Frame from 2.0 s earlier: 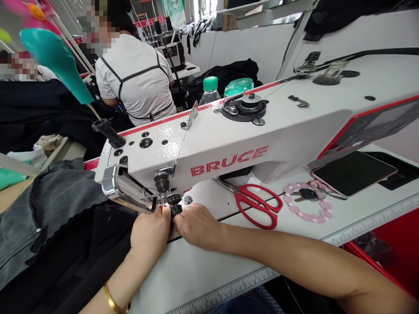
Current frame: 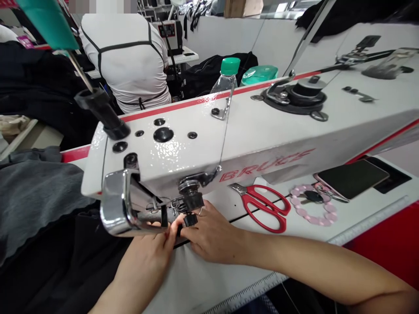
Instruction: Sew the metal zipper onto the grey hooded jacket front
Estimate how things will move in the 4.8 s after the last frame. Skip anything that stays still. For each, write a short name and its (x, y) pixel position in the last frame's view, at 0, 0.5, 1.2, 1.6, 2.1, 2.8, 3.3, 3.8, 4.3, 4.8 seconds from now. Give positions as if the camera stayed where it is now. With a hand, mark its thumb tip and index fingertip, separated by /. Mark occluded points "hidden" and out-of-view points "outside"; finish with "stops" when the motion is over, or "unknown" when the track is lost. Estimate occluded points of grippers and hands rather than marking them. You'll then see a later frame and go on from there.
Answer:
grey hooded jacket with black hem: (52, 231) (57, 255) (73, 261) (54, 248) (57, 245) (59, 263) (54, 250) (60, 225) (69, 219) (73, 212)
left hand: (160, 240)/(174, 225) (166, 225)/(165, 225) (165, 222)/(169, 212) (167, 232)/(175, 218) (167, 227)/(174, 219) (174, 228)/(173, 229) (169, 228)/(173, 229) (166, 233)/(173, 228) unknown
right hand: (189, 236)/(186, 236) (193, 231)/(191, 236) (192, 233)/(185, 229) (190, 233)/(183, 231) (191, 232)/(185, 230) (192, 230)/(186, 233) (190, 230)/(186, 234) (191, 231)/(186, 234) (190, 222)/(187, 226) (192, 216)/(189, 220)

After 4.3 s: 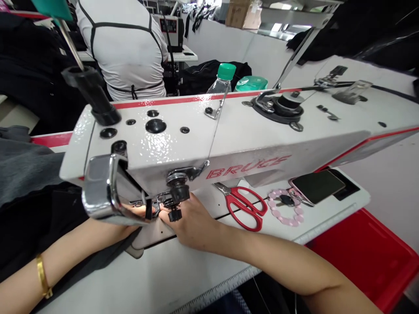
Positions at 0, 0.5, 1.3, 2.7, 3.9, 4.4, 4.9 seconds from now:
grey hooded jacket with black hem: (39, 209) (45, 202) outside hidden hidden outside outside
right hand: (175, 219)/(171, 223) (177, 213)/(174, 217) (165, 217)/(157, 218) outside outside outside outside

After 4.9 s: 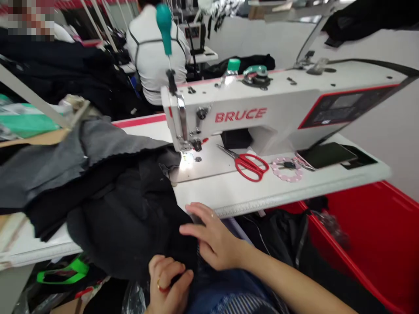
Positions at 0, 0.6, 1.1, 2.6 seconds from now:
grey hooded jacket with black hem: (108, 188) (97, 194) (94, 187) (114, 190)
left hand: (182, 271)/(192, 277) (157, 229)/(157, 230) (147, 217)/(159, 207) (144, 244)/(143, 237)
right hand: (202, 242)/(184, 235) (157, 230)/(160, 228) (160, 212)/(158, 213) (165, 254)/(162, 256)

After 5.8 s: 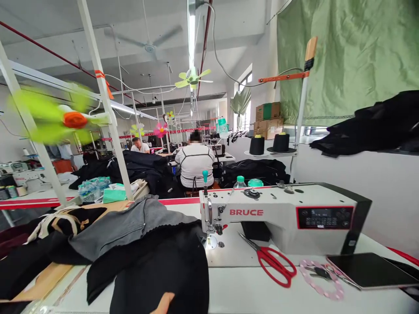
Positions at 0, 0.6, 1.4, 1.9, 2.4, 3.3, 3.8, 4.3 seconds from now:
grey hooded jacket with black hem: hidden (151, 251) (156, 239) (155, 240) (157, 246) (160, 242) stops

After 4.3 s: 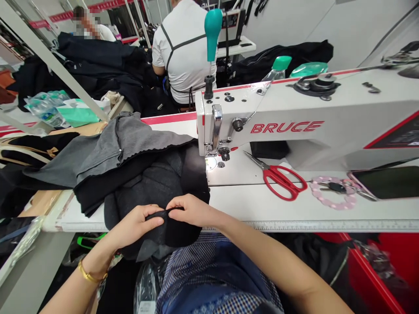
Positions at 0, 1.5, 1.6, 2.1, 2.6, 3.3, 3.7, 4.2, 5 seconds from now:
grey hooded jacket with black hem: (137, 174) (140, 168) (139, 168) (139, 170) (139, 171) (134, 191) (133, 192) (135, 192) (140, 186)
left hand: (165, 218)/(169, 220) (168, 222)/(169, 223) (171, 221)/(170, 225) (163, 221)/(162, 225) (162, 218)/(163, 221) outside/(194, 308) outside/(190, 302) (187, 279)/(176, 258) (186, 271)/(179, 254)
right hand: (171, 214)/(164, 214) (169, 213)/(167, 214) (168, 214)/(170, 214) (170, 210)/(172, 215) (168, 211)/(175, 215) (215, 267)/(208, 260) (192, 290)/(191, 281) (197, 290)/(196, 279) (193, 282)/(193, 279)

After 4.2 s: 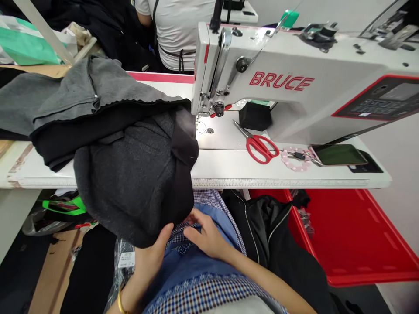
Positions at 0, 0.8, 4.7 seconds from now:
grey hooded jacket with black hem: (118, 140) (124, 139) (65, 141)
left hand: (172, 219)/(161, 207) (170, 217)/(164, 206) outside
right hand: (181, 225)/(180, 220) (176, 225)/(176, 223) outside/(25, 298)

